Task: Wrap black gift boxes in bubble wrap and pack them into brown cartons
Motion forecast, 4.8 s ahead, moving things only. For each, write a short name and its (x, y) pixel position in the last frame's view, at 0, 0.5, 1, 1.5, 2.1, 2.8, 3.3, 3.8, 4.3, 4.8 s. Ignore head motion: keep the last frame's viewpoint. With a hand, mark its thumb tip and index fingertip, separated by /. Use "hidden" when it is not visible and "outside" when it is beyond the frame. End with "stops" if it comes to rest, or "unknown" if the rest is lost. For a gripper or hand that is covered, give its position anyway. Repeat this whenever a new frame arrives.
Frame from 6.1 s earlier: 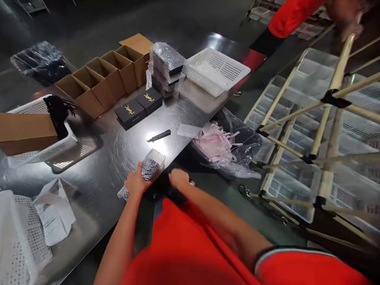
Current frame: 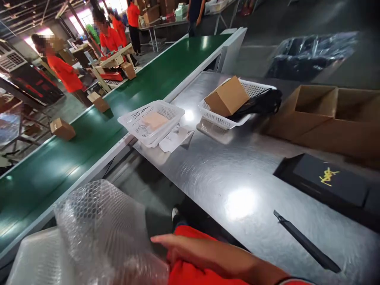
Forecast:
black gift box with gold logo: (324, 182) (324, 182) (324, 182) (331, 182) (299, 202) (219, 179) (221, 178) (222, 180) (219, 176) (219, 180)
long bubble wrap sheet: hidden (138, 207) (203, 188) (207, 187) (204, 189) (193, 196) (199, 189) (201, 190) (196, 187) (201, 195)
right hand: (150, 231)/(146, 228) (192, 174)/(191, 168) (255, 181)/(251, 174) (326, 193)/(330, 172) (316, 215)/(325, 210) (239, 179)/(239, 171) (233, 174)/(237, 169) (244, 167)/(243, 168) (230, 182)/(222, 172) unknown

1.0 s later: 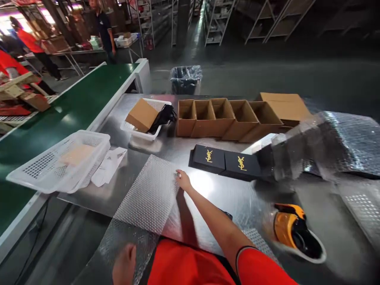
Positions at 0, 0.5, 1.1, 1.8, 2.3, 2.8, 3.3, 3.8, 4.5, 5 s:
black gift box with gold logo: (208, 158) (211, 157) (201, 180) (154, 188) (154, 187) (156, 188) (151, 186) (153, 190) (161, 164) (157, 170)
long bubble wrap sheet: (142, 206) (150, 200) (147, 204) (138, 218) (138, 210) (138, 211) (133, 211) (140, 216) (124, 228) (114, 231)
left hand: (135, 244)/(136, 240) (154, 215)/(153, 198) (152, 215)/(153, 198) (155, 214)/(148, 204) (154, 208)/(142, 193) (157, 204)/(157, 191) (160, 203)/(160, 175) (160, 203)/(156, 179) (158, 206)/(151, 192) (148, 208)/(146, 200)
right hand: (176, 177)/(173, 172) (210, 166)/(208, 152) (209, 186)/(211, 179) (161, 184)/(163, 175) (161, 179)/(164, 173) (167, 169)/(167, 170) (159, 189)/(153, 182) unknown

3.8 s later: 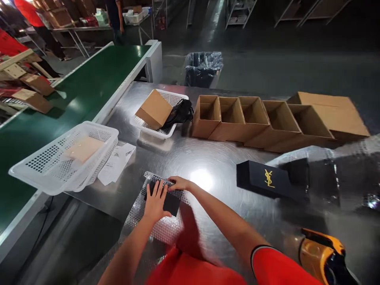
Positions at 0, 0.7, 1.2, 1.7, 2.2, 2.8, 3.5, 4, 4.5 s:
black gift box with gold logo: (163, 198) (173, 170) (168, 176) (169, 177) (167, 179) (167, 180) (169, 184) stops
black utility knife: (231, 225) (231, 225) (231, 225) (231, 225) (231, 225) (231, 225) (223, 219) (146, 191) (188, 227)
long bubble wrap sheet: (148, 226) (129, 240) (108, 253) (107, 241) (108, 239) (113, 244) (124, 251) (107, 248) (124, 248)
left hand: (170, 213)/(167, 186) (167, 214)/(160, 198) (157, 217)/(156, 207) unknown

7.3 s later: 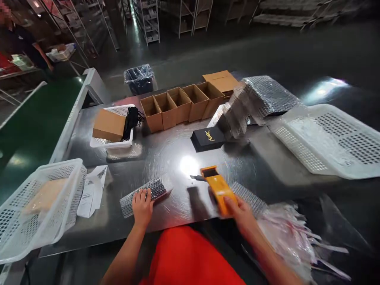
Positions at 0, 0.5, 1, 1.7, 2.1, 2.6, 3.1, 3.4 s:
black gift box with gold logo: (148, 194) (141, 198) (144, 193) (150, 193) (150, 192) (152, 198) (155, 194) (151, 194)
yellow tape dispenser: (219, 191) (154, 190) (153, 196) hidden hidden (184, 231) (140, 212) (152, 239)
left hand: (150, 199)/(149, 189) (149, 198)/(149, 190) (145, 196)/(141, 187) (151, 206)/(148, 184) (150, 208)/(147, 186) (142, 216)/(132, 198) (137, 214)/(133, 200) (141, 214)/(135, 200)
right hand: (221, 192)/(219, 196) (155, 186)/(158, 195) (157, 197)/(159, 206) unknown

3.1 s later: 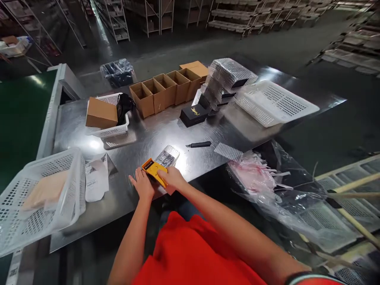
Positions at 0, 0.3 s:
yellow tape dispenser: (156, 173) (173, 190)
right hand: (158, 172)/(161, 177) (175, 190)/(177, 197)

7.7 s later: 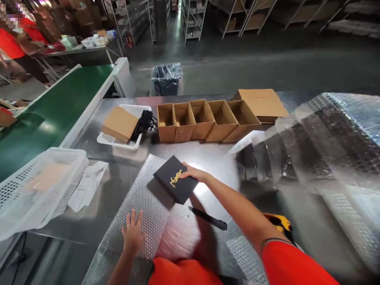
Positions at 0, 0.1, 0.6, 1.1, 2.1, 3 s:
black gift box with gold logo: (176, 179) (158, 183) (155, 185) (156, 185) (157, 192) (144, 197)
long bubble wrap sheet: (137, 218) (137, 219) (143, 220) (143, 218) (144, 223) (97, 265)
left hand: (140, 234)/(141, 213) (140, 234)/(142, 212) (142, 220)/(141, 207) (157, 200)/(160, 187) (155, 199)/(158, 176) (145, 222)/(142, 209)
right hand: (180, 177)/(179, 168) (160, 181)/(161, 171) (159, 180)/(161, 170) (166, 169)/(166, 169) unknown

